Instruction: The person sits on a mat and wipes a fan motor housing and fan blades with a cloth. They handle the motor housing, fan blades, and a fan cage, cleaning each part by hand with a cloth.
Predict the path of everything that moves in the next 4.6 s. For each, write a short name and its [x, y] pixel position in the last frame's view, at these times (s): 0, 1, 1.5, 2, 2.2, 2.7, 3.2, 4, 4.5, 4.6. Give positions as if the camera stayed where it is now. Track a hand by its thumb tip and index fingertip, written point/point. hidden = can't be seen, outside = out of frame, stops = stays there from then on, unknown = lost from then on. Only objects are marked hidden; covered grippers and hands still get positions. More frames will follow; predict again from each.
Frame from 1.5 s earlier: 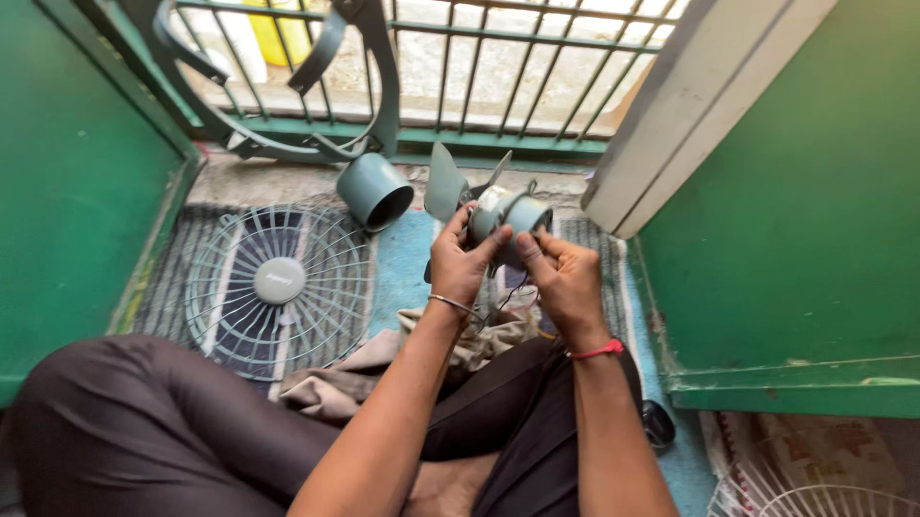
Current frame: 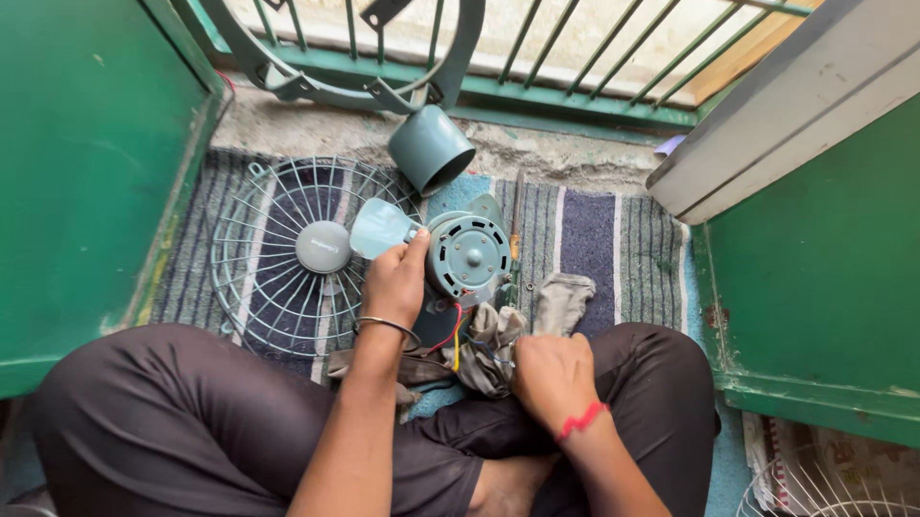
grey-blue fan motor with blades and wires: [466, 256] [471, 271] [466, 270] [462, 267] [462, 270] [463, 270] [464, 274] [451, 267] [457, 274] [459, 278]
large beige cloth: [525, 327] [512, 364] [512, 357] [512, 361] [520, 351] [632, 244] [662, 296] [760, 277] [672, 282] [672, 282]
left hand: [422, 232]/[423, 265] [434, 230]/[422, 261] [430, 234]/[421, 267] [424, 231]/[413, 263] [424, 231]/[412, 264] [424, 230]/[413, 262] [430, 229]/[420, 263] [427, 219]/[422, 244] [436, 221]/[425, 251] [439, 221]/[426, 257]
right hand: [526, 368]/[530, 367] [543, 293]/[552, 284] [523, 300]/[539, 297] [577, 325]/[588, 316] [499, 375]/[511, 341] [651, 281]/[652, 271] [738, 283]/[735, 278] [806, 275]/[800, 297] [503, 317]/[511, 317] [494, 317]/[512, 309]

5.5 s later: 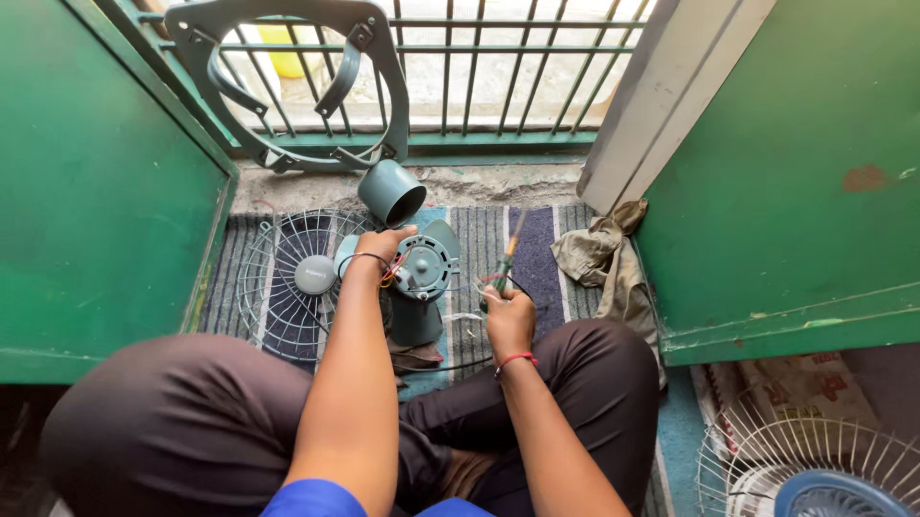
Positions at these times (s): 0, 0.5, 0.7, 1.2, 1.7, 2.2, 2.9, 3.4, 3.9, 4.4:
grey-blue fan motor with blades and wires: [420, 267] [414, 277] [414, 277] [418, 270] [427, 267] [301, 163] [250, 204] [263, 215] [272, 216] [395, 274]
pinkish-brown rag: [417, 359] [417, 359] [417, 359] [417, 359] [417, 359] [417, 359] [395, 338] [565, 215] [561, 236] [561, 236]
green-handled screwdriver: [509, 253] [507, 257] [504, 253] [478, 228] stops
thin white plastic strip: [463, 316] [463, 316] [463, 316] [463, 316] [458, 312] [453, 308] [491, 270] [491, 270] [491, 270] hidden
left hand: [412, 230]/[394, 247] [418, 240]/[402, 253] [418, 238]/[408, 250] [410, 232]/[413, 247] [397, 229]/[410, 246] [229, 144]/[253, 142] [201, 217]/[223, 198] [221, 221]/[231, 208] [222, 211]/[243, 201] [374, 236]/[366, 246]
right hand: [488, 289]/[491, 296] [490, 291]/[493, 305] [488, 290]/[496, 303] [494, 280]/[505, 297] [444, 331]/[458, 305] [476, 297]/[470, 295] [432, 336]/[432, 335] [549, 237]/[556, 236] [532, 280]/[542, 274] [488, 309]/[503, 301]

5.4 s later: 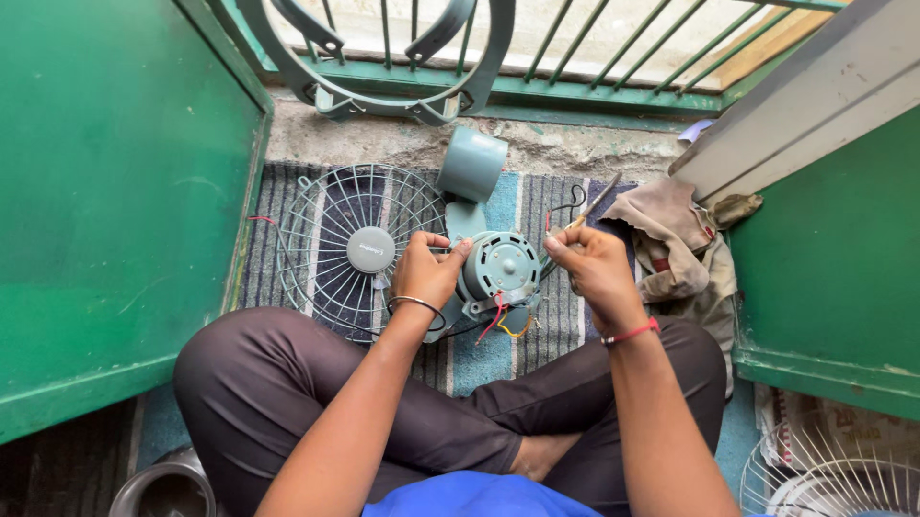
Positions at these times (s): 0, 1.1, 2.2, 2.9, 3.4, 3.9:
left hand: [468, 245]/[441, 247] [468, 243]/[444, 245] [482, 247]/[446, 242] [455, 232]/[451, 241] stops
right hand: [550, 242]/[553, 249] [496, 237]/[498, 249] [512, 249]/[505, 216] [485, 250]/[479, 218] [483, 253]/[499, 246] [469, 277]/[494, 232]

